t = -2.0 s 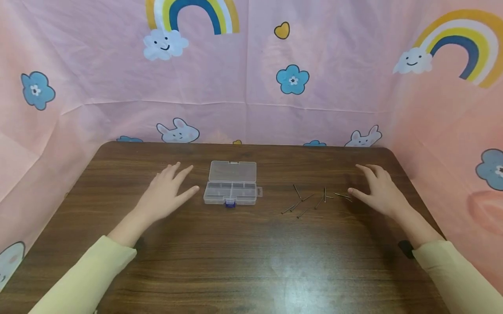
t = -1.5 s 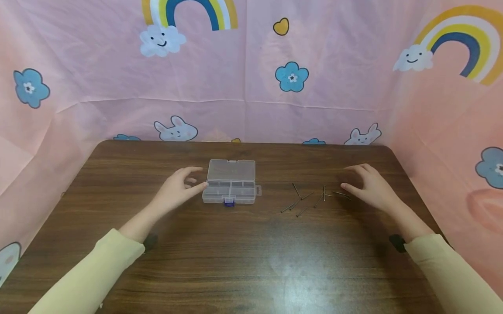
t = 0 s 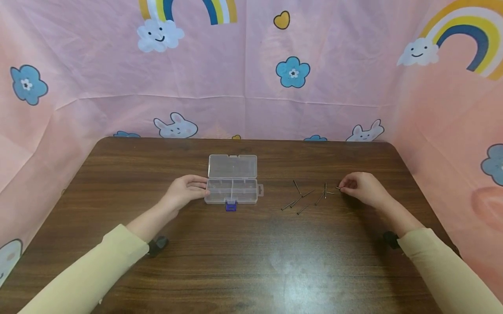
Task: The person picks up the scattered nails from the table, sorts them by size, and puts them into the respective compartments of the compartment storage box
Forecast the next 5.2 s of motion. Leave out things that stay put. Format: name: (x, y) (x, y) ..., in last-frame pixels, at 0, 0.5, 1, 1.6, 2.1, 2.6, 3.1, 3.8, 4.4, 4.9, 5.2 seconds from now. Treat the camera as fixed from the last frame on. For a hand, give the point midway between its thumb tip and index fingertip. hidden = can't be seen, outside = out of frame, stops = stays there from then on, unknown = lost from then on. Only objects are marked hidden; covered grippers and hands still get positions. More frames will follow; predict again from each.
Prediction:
metal nail: (340, 188) (335, 180) (315, 172) (286, 167) (258, 171) (245, 179) (242, 184) (245, 189) stops
right hand: (332, 189) (328, 181) (308, 174) (279, 168) (252, 172) (238, 179) (236, 183) (244, 181) (267, 175) (284, 180) (289, 183)

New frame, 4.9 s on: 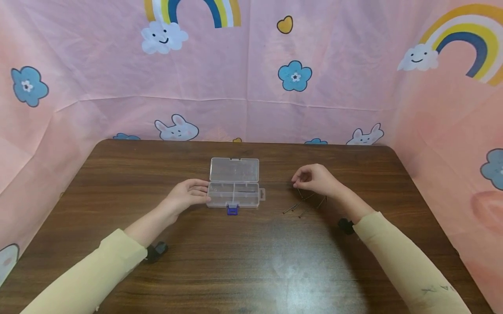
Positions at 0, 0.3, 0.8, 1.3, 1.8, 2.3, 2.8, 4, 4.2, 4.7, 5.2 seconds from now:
metal nail: (299, 193) (299, 193) (299, 189) (298, 188) (297, 188) (294, 184) (275, 181) (248, 186) (248, 187) stops
right hand: (286, 183) (291, 186) (291, 190) (292, 189) (293, 189) (291, 185) (270, 181) (244, 184) (243, 184) (246, 184) (264, 187)

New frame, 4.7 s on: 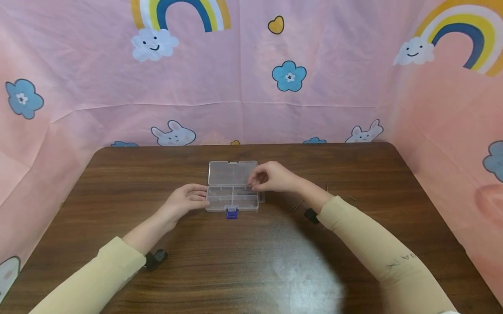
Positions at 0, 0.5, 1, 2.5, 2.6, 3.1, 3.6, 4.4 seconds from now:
metal nail: (289, 212) (289, 212) (289, 212) (286, 211) (285, 210) (277, 203) (261, 192) (243, 190)
right hand: (244, 186) (263, 189) (274, 199) (277, 209) (277, 208) (270, 201) (254, 191) (237, 188)

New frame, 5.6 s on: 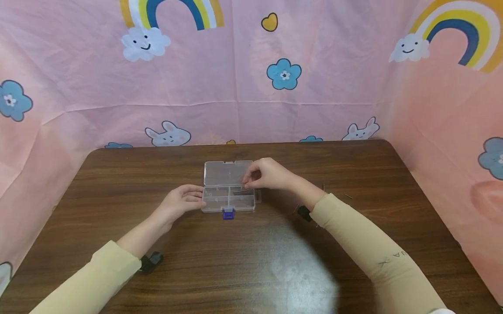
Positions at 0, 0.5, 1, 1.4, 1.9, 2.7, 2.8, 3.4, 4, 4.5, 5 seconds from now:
metal nail: hidden (306, 197) (306, 197) (306, 197) (307, 198) (304, 196) (303, 195) (287, 183) (266, 177) (250, 180) (241, 188)
right hand: (238, 186) (262, 178) (283, 173) (292, 181) (297, 194) (298, 195) (297, 194) (282, 182) (260, 177) (245, 179) (236, 186)

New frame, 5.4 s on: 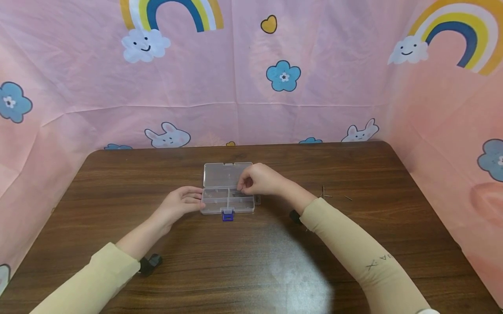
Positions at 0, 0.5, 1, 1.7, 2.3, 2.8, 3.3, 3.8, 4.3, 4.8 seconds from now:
metal nail: (296, 209) (296, 209) (296, 209) (296, 209) (296, 209) (296, 210) (290, 206) (288, 204) (279, 196) (262, 187)
right hand: (234, 190) (234, 190) (242, 190) (270, 192) (283, 199) (287, 203) (287, 205) (286, 202) (276, 195) (261, 187)

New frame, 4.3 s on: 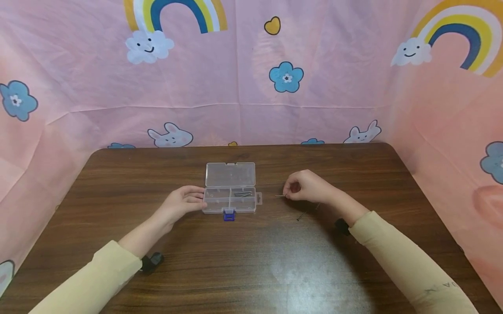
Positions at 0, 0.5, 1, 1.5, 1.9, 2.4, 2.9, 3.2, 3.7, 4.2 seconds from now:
metal nail: (281, 196) (264, 187) (250, 187) (242, 190) (241, 191) stops
right hand: (278, 195) (263, 187) (249, 185) (240, 189) (239, 189) (243, 188) (260, 188) (272, 191) (286, 199) (292, 207)

